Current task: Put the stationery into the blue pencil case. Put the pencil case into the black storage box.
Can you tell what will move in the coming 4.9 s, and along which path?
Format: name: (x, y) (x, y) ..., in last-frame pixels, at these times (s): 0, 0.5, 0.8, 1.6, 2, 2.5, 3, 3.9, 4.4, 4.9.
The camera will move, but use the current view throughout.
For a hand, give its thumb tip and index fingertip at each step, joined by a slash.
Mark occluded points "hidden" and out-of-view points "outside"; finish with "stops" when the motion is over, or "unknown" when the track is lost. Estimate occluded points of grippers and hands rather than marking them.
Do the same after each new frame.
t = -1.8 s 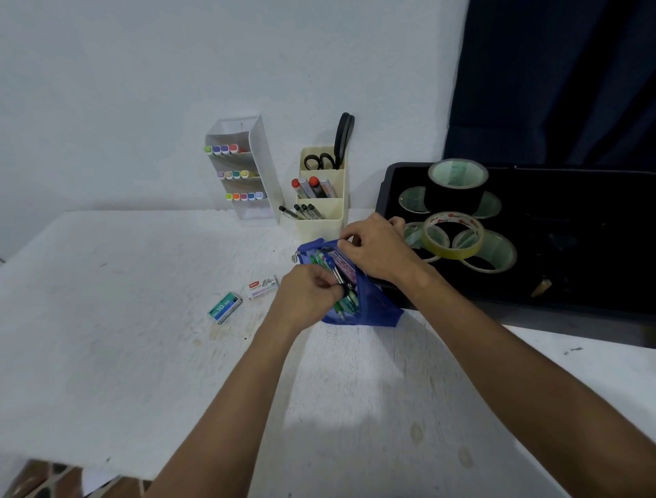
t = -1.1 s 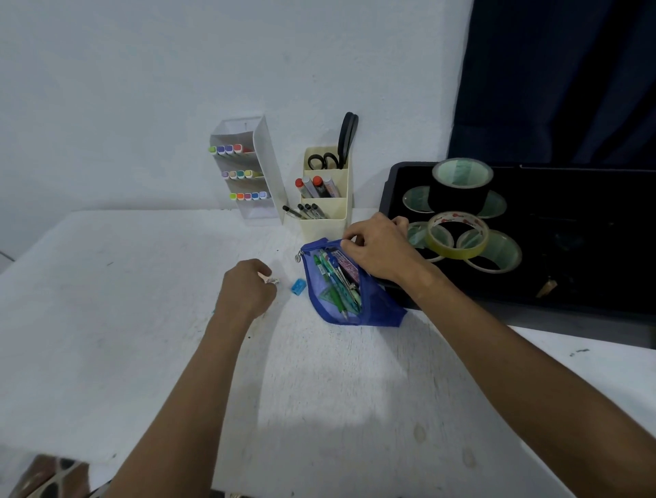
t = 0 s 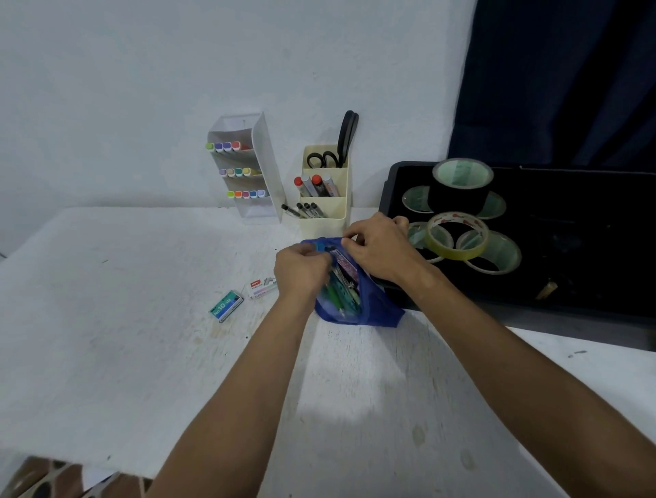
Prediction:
blue pencil case: (351, 287) (345, 287) (337, 282) (304, 315) (318, 304) (311, 313) (311, 315) (306, 274) (409, 221) (617, 226)
left hand: (333, 260)/(329, 250) (315, 286)/(311, 298) (299, 267)/(301, 280) (275, 238)/(283, 233) (278, 246)/(284, 243) (280, 241)/(282, 242) (277, 389)/(280, 387) (293, 262)/(302, 255) (415, 189)/(412, 191) (617, 221)/(612, 208)
right hand: (344, 230)/(341, 233) (347, 230)/(342, 234) (339, 237)/(339, 243) (302, 258)/(305, 263) (312, 241)/(290, 237) (299, 245)/(293, 246) (298, 246)/(299, 247) (307, 263)/(298, 256) (411, 202)/(401, 197) (620, 217)/(622, 205)

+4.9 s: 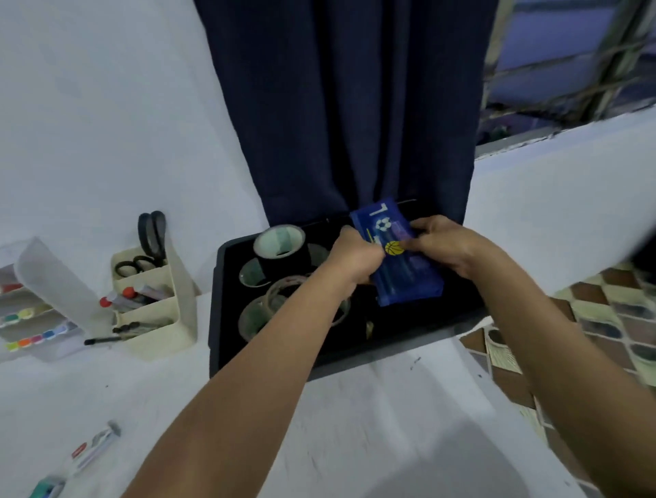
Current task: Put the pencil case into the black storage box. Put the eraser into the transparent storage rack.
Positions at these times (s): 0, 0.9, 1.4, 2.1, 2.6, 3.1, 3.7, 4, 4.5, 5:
blue pencil case: (396, 254) (400, 293) (393, 265) stops
green and blue eraser: (47, 488) (47, 488) (47, 488) (47, 491) (41, 468) (33, 459) (45, 355) (60, 348) (64, 344) (58, 346)
white eraser with red label: (94, 446) (94, 446) (94, 446) (83, 450) (81, 444) (67, 428) (50, 351) (59, 348) stops
left hand: (389, 254)/(384, 244) (390, 257)/(383, 245) (22, 390)/(54, 365) outside/(49, 463) outside/(45, 446) (40, 472)/(23, 449) (48, 363)/(47, 350) (58, 355)/(65, 348) (49, 349)/(64, 345) (50, 352)/(62, 353)
right hand: (392, 248)/(393, 235) (395, 262)/(389, 254) (54, 403)/(49, 385) (66, 466)/(87, 435) (68, 477)/(87, 425) (58, 454)/(85, 409) (61, 354)/(72, 344) (74, 348)/(81, 340) (82, 343)/(89, 341) (84, 342)/(92, 342)

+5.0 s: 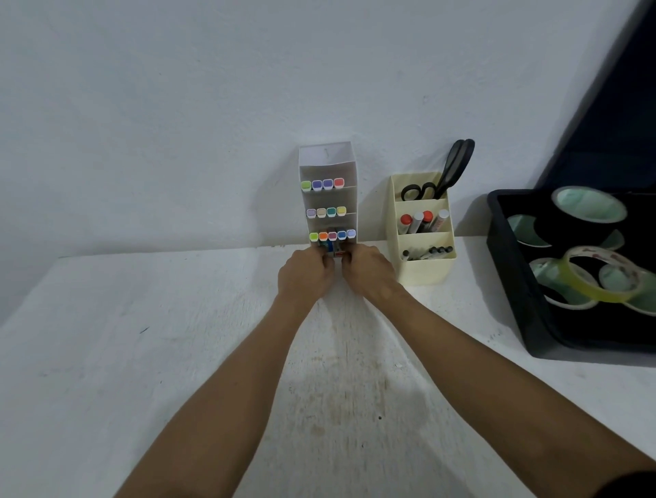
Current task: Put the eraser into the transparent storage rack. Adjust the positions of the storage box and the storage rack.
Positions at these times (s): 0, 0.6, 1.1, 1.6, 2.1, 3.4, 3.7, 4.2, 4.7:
transparent storage rack: (329, 199) (329, 199) (329, 203) (335, 203) (316, 205) (322, 207) stops
cream desk organizer: (421, 228) (421, 228) (423, 231) (391, 232) (370, 233) stops
black storage box: (582, 275) (582, 275) (582, 275) (582, 275) (582, 275) (582, 275) (540, 260) (513, 254) (467, 249)
left hand: (325, 250)/(323, 254) (319, 200)/(313, 200) (314, 207)/(316, 206) (318, 206)/(322, 204) (296, 208)/(299, 210) (589, 256)/(557, 229) (626, 293)/(575, 265) (575, 327)/(521, 341) (514, 317)/(467, 336)
right hand: (347, 251)/(344, 252) (407, 197)/(400, 191) (442, 226)/(428, 228) (403, 221)/(395, 219) (387, 223)/(381, 218) outside outside outside outside

